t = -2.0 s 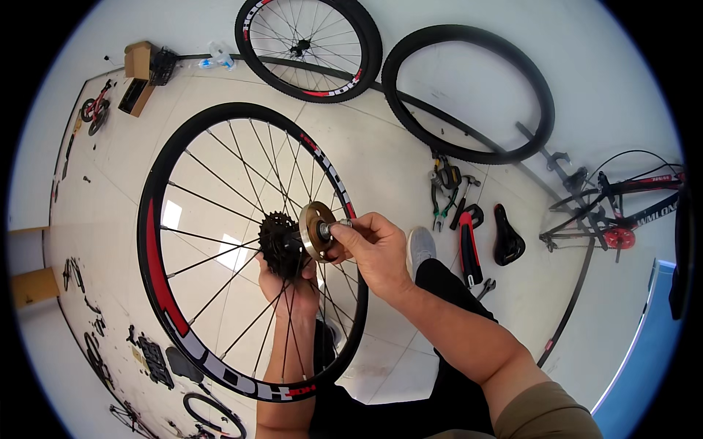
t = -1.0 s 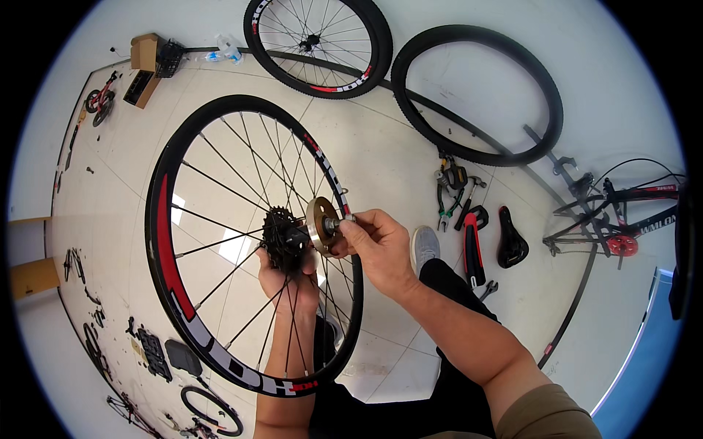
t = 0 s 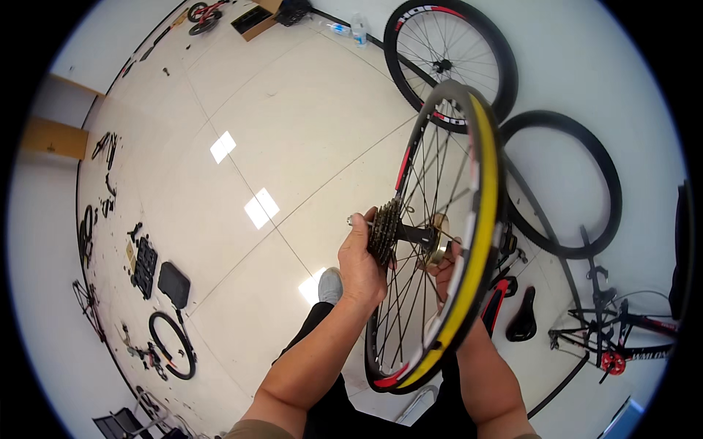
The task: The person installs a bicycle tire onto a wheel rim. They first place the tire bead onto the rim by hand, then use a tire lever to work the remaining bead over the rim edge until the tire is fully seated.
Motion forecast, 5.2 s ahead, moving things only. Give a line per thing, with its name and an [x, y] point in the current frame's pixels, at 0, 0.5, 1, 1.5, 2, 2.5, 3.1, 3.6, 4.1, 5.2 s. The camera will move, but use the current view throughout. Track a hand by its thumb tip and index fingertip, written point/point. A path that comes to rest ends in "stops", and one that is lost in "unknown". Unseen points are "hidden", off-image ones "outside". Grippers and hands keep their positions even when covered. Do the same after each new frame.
bare wheel rim with sprocket and yellow rim tape: [431, 236] [440, 233] [435, 234] [448, 236] [449, 237] [415, 237] [368, 226] [363, 230] stops
left hand: [348, 215]/[379, 208] [352, 222]/[379, 211] [350, 222]/[381, 213] [354, 225]/[383, 211] [357, 227]/[384, 212] [348, 220]/[377, 216] [342, 212]/[376, 211] [350, 214]/[378, 215] [355, 213]/[379, 214] [346, 215]/[382, 218]
right hand: [459, 240]/[449, 246] [464, 243]/[454, 245] [464, 240]/[457, 247] [469, 248]/[453, 240] [468, 247]/[452, 240] [452, 238]/[443, 237] [443, 238]/[433, 238] [439, 238]/[430, 236] [437, 239]/[430, 236] [425, 247]/[426, 239]

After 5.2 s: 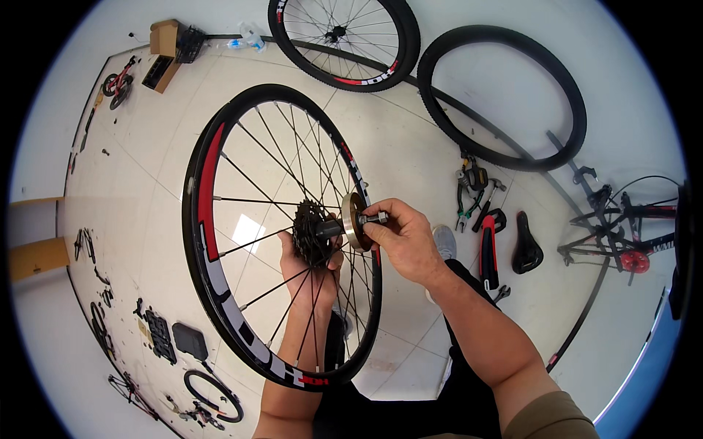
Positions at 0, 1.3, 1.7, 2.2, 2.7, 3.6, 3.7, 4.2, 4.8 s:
bare wheel rim with sprocket and yellow rim tape: [297, 233] [296, 231] [308, 224] [362, 207] [517, 161] [527, 169] [524, 168] [519, 169] [516, 170]
left hand: [279, 227]/[315, 215] [276, 228]/[308, 216] [280, 242]/[310, 230] [306, 221]/[327, 208] [374, 218]/[374, 205] [373, 219]/[376, 212] stops
right hand: [366, 227]/[366, 217] [358, 227]/[360, 214] [339, 302]/[325, 249] [365, 234]/[382, 193] [563, 139]/[572, 136] [540, 155]/[551, 149] [535, 155]/[546, 150] [537, 154]/[540, 152] [547, 159]/[547, 155]

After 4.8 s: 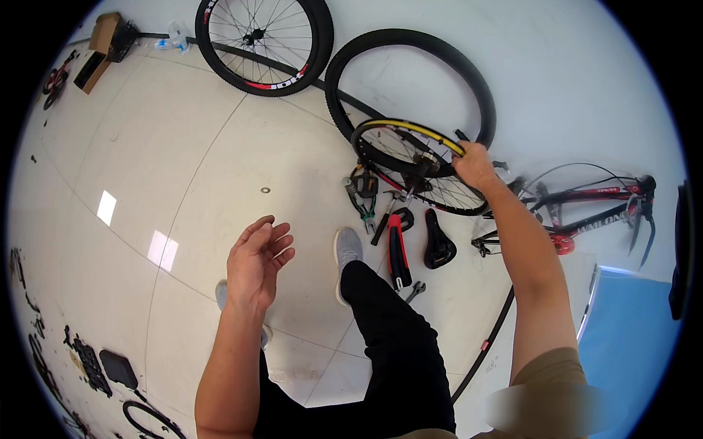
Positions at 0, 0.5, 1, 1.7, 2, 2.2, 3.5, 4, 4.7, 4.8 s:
bare wheel rim with sprocket and yellow rim tape: [421, 168] [423, 161] [432, 164] [440, 181] [444, 190] [450, 193] [480, 201] stops
left hand: [266, 224]/[272, 218] [264, 222]/[270, 217] [261, 223]/[266, 217] [259, 222]/[264, 217] [255, 221]/[260, 216] [256, 223]/[262, 217] [260, 228]/[264, 223] [263, 230]/[266, 226] [262, 236]/[264, 226] [275, 243]/[269, 227]
right hand: [454, 155]/[454, 151] [467, 155]/[466, 147] [483, 167]/[493, 165] [480, 193]/[489, 190] [483, 217]/[493, 215] [494, 222]/[501, 222] [521, 204]/[527, 201] [523, 210]/[531, 199] [481, 254]/[488, 236] [462, 267]/[467, 251]

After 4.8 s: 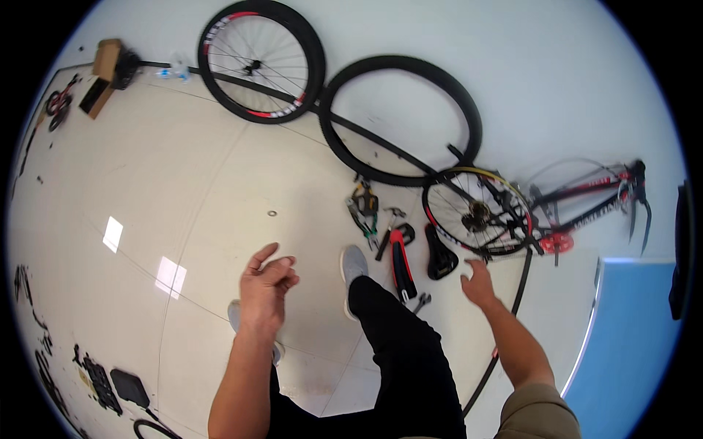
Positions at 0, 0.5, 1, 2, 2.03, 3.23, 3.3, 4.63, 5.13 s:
spoked wheel with black tire: [260, 63] [260, 63] [260, 63] [272, 188] [278, 203] [279, 296] [277, 293] [257, 291] [234, 307]
left hand: [284, 259]/[277, 245] [277, 263]/[283, 258] [273, 257]/[282, 255] [249, 255]/[249, 247] [247, 257]/[245, 249] [296, 337]/[277, 332] [294, 336]/[276, 331] [233, 325]/[198, 294] [226, 322]/[200, 306]
right hand: [464, 275]/[468, 259] [370, 110]/[373, 92] [331, 45]/[350, 37] [308, 217]/[318, 207] [312, 236]/[322, 225] [281, 379]/[293, 346] [279, 381]/[292, 342] [287, 283]/[270, 253] [281, 289]/[268, 258]

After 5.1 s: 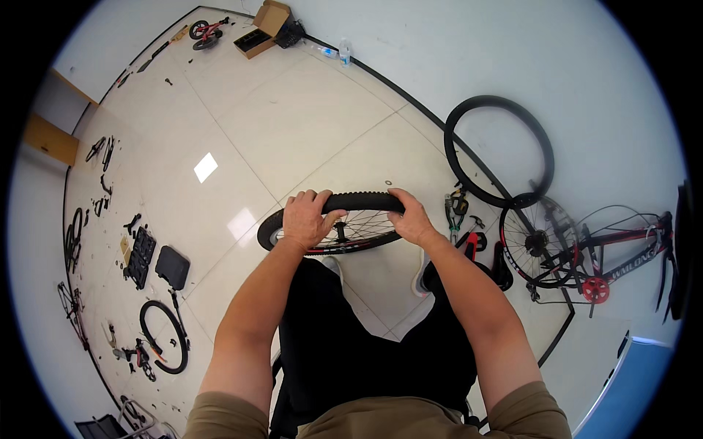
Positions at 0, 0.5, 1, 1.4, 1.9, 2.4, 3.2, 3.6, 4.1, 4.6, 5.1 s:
spoked wheel with black tire: [339, 223] [328, 225] [312, 229] [313, 229] [311, 226] [312, 227] [309, 227] [303, 232] [303, 233] [304, 225] [302, 200]
left hand: [344, 212]/[329, 194] [328, 219]/[313, 190] [306, 222]/[294, 206] [300, 213]/[288, 206] [300, 211]/[286, 211] [305, 203]/[289, 214] [297, 199]/[280, 216] [301, 205]/[283, 219] [308, 200]/[291, 216] [310, 195]/[291, 212] [306, 171]/[287, 190]
right hand: [390, 213]/[391, 190] [351, 217]/[358, 197] [321, 219]/[326, 200] [312, 209]/[324, 202] [310, 208]/[325, 204] [309, 209]/[321, 204] [316, 208]/[323, 194] [322, 207]/[327, 196] [329, 202]/[334, 191] [330, 199]/[334, 187] [323, 175]/[329, 166]

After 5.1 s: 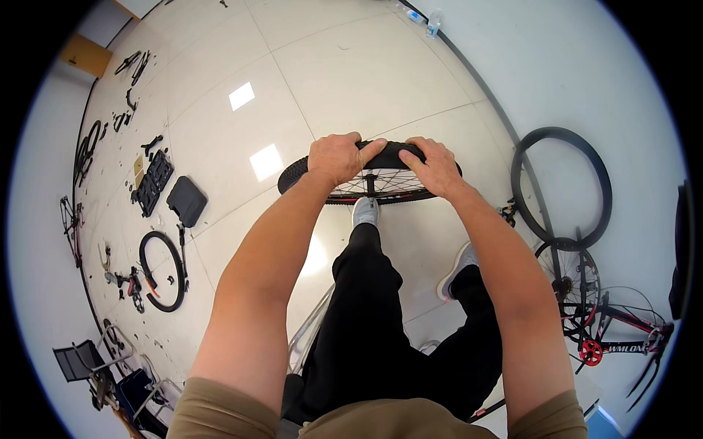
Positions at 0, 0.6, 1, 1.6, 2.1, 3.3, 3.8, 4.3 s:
spoked wheel with black tire: [369, 173] [369, 170] [372, 172] [348, 165] [313, 168] [357, 196] stops
green-handled pliers: [497, 235] [497, 235] [497, 235] [497, 235] [497, 235] [470, 179] [458, 168] [454, 170]
left hand: [386, 145]/[353, 156] [368, 129]/[346, 153] [347, 129]/[335, 144] [303, 93]/[286, 122] [249, 103]/[240, 101] [363, 155]/[359, 175] [359, 153]/[356, 174] [371, 164]/[353, 177]
right hand: [402, 154]/[408, 144] [373, 144]/[385, 147] [355, 145]/[368, 149] [475, 265]/[471, 265] [482, 243]/[485, 241] [486, 163]/[482, 161] [464, 153]/[455, 156] [457, 154]/[449, 156]

